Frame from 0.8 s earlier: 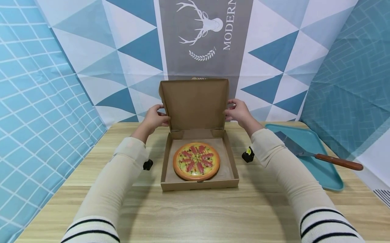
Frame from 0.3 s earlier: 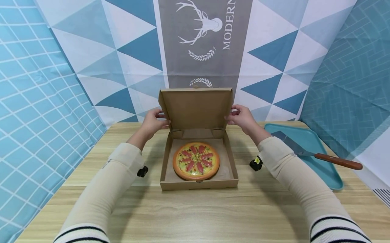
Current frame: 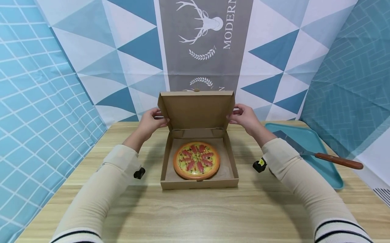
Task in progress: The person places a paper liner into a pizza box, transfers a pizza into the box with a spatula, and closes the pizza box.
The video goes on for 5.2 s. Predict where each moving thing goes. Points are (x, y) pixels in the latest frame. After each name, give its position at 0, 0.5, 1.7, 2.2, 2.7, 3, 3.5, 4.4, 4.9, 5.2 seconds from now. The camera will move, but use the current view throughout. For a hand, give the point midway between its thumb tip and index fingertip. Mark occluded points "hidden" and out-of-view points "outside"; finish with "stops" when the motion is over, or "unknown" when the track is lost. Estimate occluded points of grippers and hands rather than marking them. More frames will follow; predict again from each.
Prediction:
cardboard pizza box: (198, 138) (199, 142) (199, 144) (199, 149) (199, 150) (199, 151) (201, 151) (204, 142) stops
left hand: (164, 116) (163, 120) (164, 126) (163, 134) (163, 145) (164, 152) (164, 156) (172, 144) (173, 148) (172, 149)
right hand: (225, 112) (227, 117) (228, 123) (228, 132) (228, 147) (231, 151) (231, 150) (229, 143) (229, 146) (230, 147)

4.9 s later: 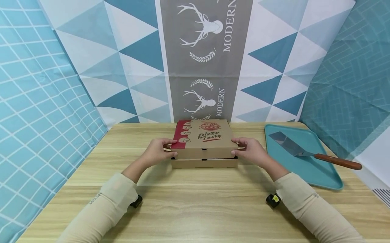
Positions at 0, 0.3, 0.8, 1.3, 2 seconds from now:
left hand: (173, 148) (173, 150) (182, 150) (182, 154) (182, 162)
right hand: (229, 147) (230, 147) (224, 149) (225, 154) (227, 158)

